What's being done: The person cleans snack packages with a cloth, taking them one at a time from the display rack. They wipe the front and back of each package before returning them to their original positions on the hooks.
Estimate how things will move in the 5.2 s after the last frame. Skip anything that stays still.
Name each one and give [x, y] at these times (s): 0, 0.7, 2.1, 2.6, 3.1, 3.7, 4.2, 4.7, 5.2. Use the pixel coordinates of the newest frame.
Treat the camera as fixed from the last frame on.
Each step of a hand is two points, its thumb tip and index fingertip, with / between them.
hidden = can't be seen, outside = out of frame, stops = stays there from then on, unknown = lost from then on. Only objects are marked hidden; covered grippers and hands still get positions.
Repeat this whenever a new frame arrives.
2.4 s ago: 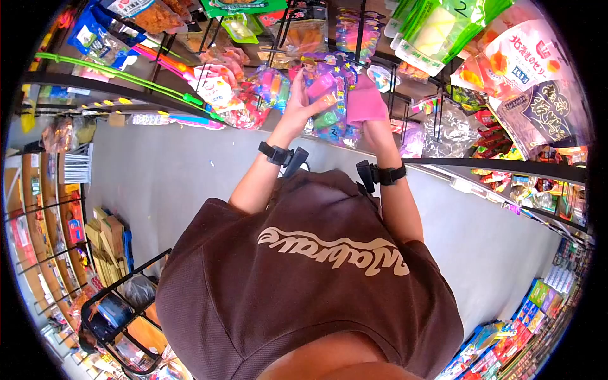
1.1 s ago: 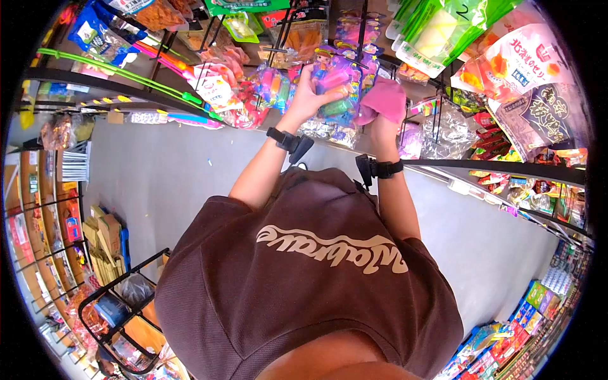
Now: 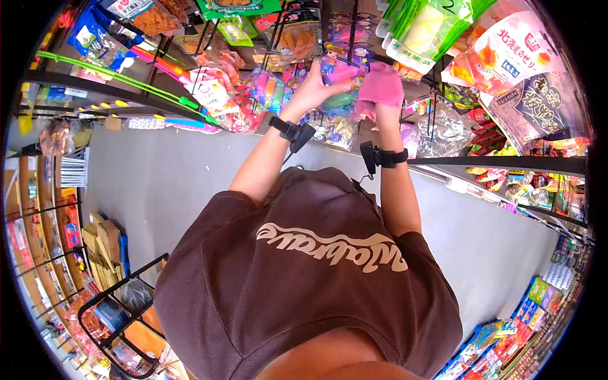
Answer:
pink cleaning cloth: [380, 90] [381, 103] [361, 134] [367, 128] [393, 122] [375, 112] [382, 115] [328, 107] [309, 106]
purple multicolored candy pack: [344, 78] [346, 43] [348, 48] hidden hidden hidden hidden hidden hidden
purple multicolored candy pack: hidden [333, 98] [336, 107] [345, 86] [345, 78] [340, 69] [352, 43] [339, 51] [339, 51]
left hand: [350, 85]/[333, 59] [352, 49]/[330, 27] [314, 94]/[312, 88] [331, 60]/[331, 55] [338, 60]/[338, 55] [339, 55]/[337, 49] [344, 27]/[337, 23] [259, 77]/[242, 77] [254, 86]/[254, 83]
right hand: [370, 81]/[376, 66] [386, 94]/[388, 85] [365, 116]/[357, 119] [376, 116]/[367, 108] [396, 115]/[391, 103] [384, 105]/[380, 100] [389, 106]/[384, 98] [339, 99]/[333, 93] [316, 96]/[312, 93]

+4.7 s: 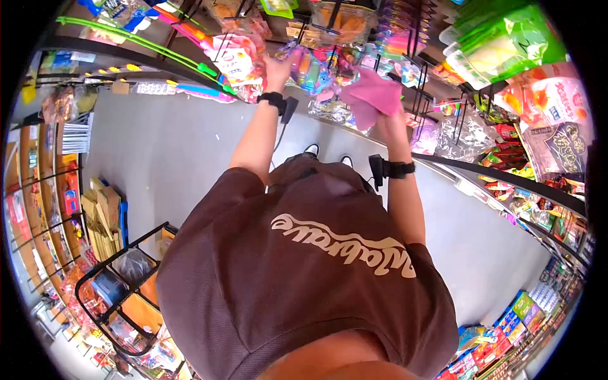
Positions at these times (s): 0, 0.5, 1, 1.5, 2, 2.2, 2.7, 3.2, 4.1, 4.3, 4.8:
pink cleaning cloth: [371, 97] [353, 93] [410, 93] [424, 82] [427, 78] [424, 78] [427, 88] [406, 92] [395, 97] [389, 95] [349, 76]
purple multicolored candy pack: [308, 70] [306, 74] [379, 86] [394, 76] [398, 70] [397, 67] [402, 40] [397, 44] stops
clear snack bag with red and black top: [342, 21] [342, 21] [342, 21] [342, 21] [342, 21] [342, 21] [342, 21] [342, 21] [348, 20] [338, 16] [323, 54]
left hand: [295, 51]/[274, 49] [292, 61]/[292, 57] [382, 68]/[384, 62] [395, 54]/[400, 51] [395, 54]/[398, 49] [396, 51]/[397, 46] [404, 22]/[401, 18] [388, 32]/[381, 24] [330, 6]/[323, 4] [331, 17]/[328, 11] [311, 59]/[318, 47]
right hand: [385, 91]/[379, 84] [363, 84]/[357, 80] [414, 89]/[411, 82] [429, 78]/[422, 75] [433, 76]/[425, 73] [430, 75]/[422, 74] [446, 87]/[439, 75] [423, 86]/[419, 79] [413, 90]/[407, 82] [407, 90]/[400, 82] [316, 82]/[328, 53]

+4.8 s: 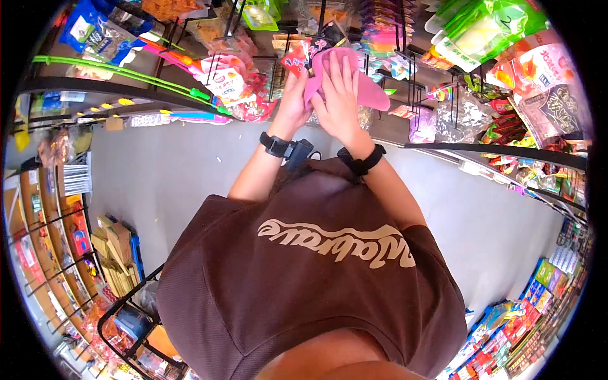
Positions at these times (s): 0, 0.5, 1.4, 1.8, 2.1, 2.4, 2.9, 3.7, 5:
pink cleaning cloth: [346, 80] [299, 96] [361, 113] [360, 131] [383, 135] [402, 144] [373, 142] [378, 155] [402, 110]
clear snack bag with red and black top: [316, 62] [290, 80] [337, 105] [342, 118] [341, 118] [359, 100] [356, 102] [357, 108] [381, 89]
left hand: [306, 68]/[310, 56] [289, 94]/[289, 76] [332, 128]/[336, 109] [342, 134]/[343, 114] [307, 117]/[324, 91] [368, 130]/[339, 98] [339, 141]/[368, 107] [375, 146]/[370, 111] [368, 89]/[366, 85]
right hand: [315, 91]/[322, 60] [300, 90]/[305, 71] [338, 106]/[349, 85] [330, 140]/[333, 119] [373, 118]/[372, 104] [391, 130]/[399, 116] [350, 163]/[349, 141] [364, 147]/[364, 125] [410, 94]/[410, 88]

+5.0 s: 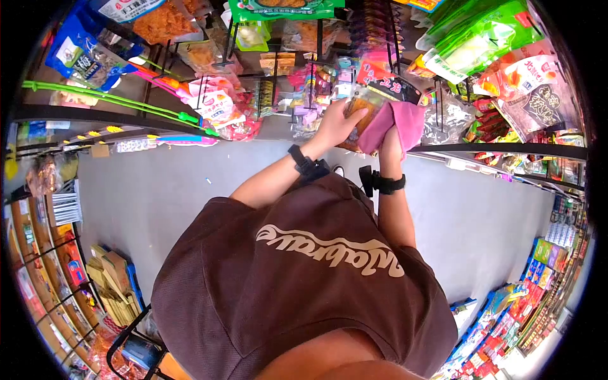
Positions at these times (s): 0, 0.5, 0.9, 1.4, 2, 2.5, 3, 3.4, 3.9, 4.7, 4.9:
pink cleaning cloth: [394, 124] [393, 108] [389, 108] [394, 103] [392, 86] [405, 105] [398, 127] [327, 120] [350, 134] [367, 148] [370, 147]
clear snack bag with red and black top: [375, 106] [370, 95] [367, 100] [369, 93] [370, 68] [376, 72] stops
clear snack bag with red and black top: [309, 34] [309, 34] [309, 34] [309, 34] [309, 34] [312, 40] [315, 90] [302, 97] [298, 105] [310, 105] [301, 113]
left hand: [364, 109]/[361, 104] [364, 94]/[361, 90] [363, 95]/[360, 93] [365, 92]/[364, 88] [331, 55]/[318, 50] [310, 40]/[308, 32] [305, 89]/[305, 84] [295, 105]/[314, 99] [258, 100]/[284, 84] [310, 116]/[333, 94] [315, 121]/[334, 92]
right hand: [402, 108]/[400, 102] [402, 90]/[400, 87] [392, 91]/[390, 88] [400, 87]/[398, 82] [389, 69]/[390, 66] [397, 90]/[399, 82] [388, 109]/[401, 91] [304, 132]/[301, 106] [341, 132]/[331, 113] [361, 169]/[353, 140] [355, 161]/[364, 123]

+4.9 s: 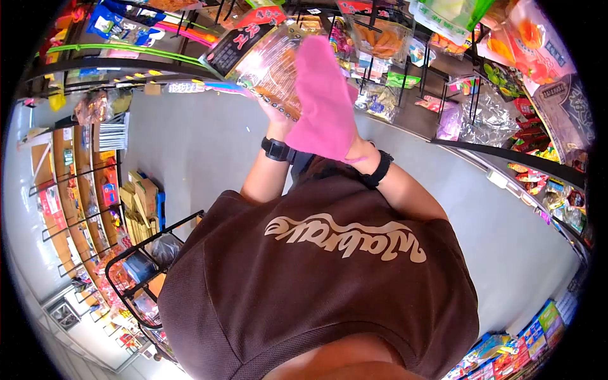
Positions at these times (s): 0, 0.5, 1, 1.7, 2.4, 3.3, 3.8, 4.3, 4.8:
pink cleaning cloth: [323, 100] [295, 88] [317, 120] [371, 105] [370, 103] [303, 74] [320, 58] [329, 50] [395, 56]
clear snack bag with red and black top: [266, 65] [252, 67] [306, 61] [330, 84] [328, 103] [256, 60] [281, 42] [289, 30] [299, 7]
left hand: [259, 69]/[293, 44] [276, 79]/[290, 52] [310, 80]/[292, 48] [300, 77]/[303, 77] [325, 91]/[327, 83] [237, 47]/[247, 44] [282, 32]/[291, 31] [285, 17]/[293, 19] outside
right hand: [304, 111]/[318, 74] [280, 96]/[281, 66] [296, 102]/[315, 60] [363, 85]/[370, 69] [348, 98]/[353, 78] [297, 49]/[303, 40] [320, 37]/[334, 27] [327, 35]/[340, 22] [385, 33]/[400, 32]

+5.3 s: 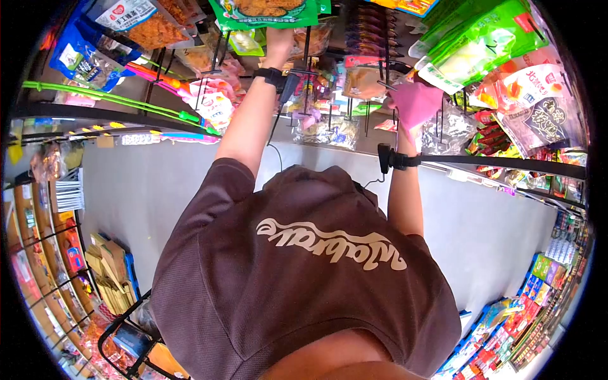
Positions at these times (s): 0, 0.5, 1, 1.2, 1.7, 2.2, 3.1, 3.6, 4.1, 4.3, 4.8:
pink cleaning cloth: [415, 102] [392, 105] [377, 130] [348, 120] [329, 107] [326, 110] [333, 96] [324, 94] [314, 100] [311, 102] [288, 116]
clear snack bag with red and black top: [371, 79] [370, 79] [346, 116] [318, 106] [307, 86] [312, 68] [305, 42] [312, 50] [308, 44] stops
left hand: [293, 18]/[295, 17] [274, 35]/[271, 33] [339, 107]/[340, 98] [302, 92]/[307, 90] [290, 76]/[293, 75] [296, 50]/[298, 50] [290, 21]/[288, 18] [293, 31]/[294, 36] [248, 37]/[228, 42] [249, 35]/[232, 35] [239, 46]/[221, 45]
right hand: [408, 80]/[416, 84] [387, 82]/[393, 81] [374, 105]/[383, 92] [346, 95]/[351, 87] [332, 84]/[337, 78] [319, 97]/[326, 87] [315, 85]/[323, 89] [307, 84]/[316, 88] [301, 94]/[306, 90] [297, 90]/[304, 87] [277, 102]/[281, 104]

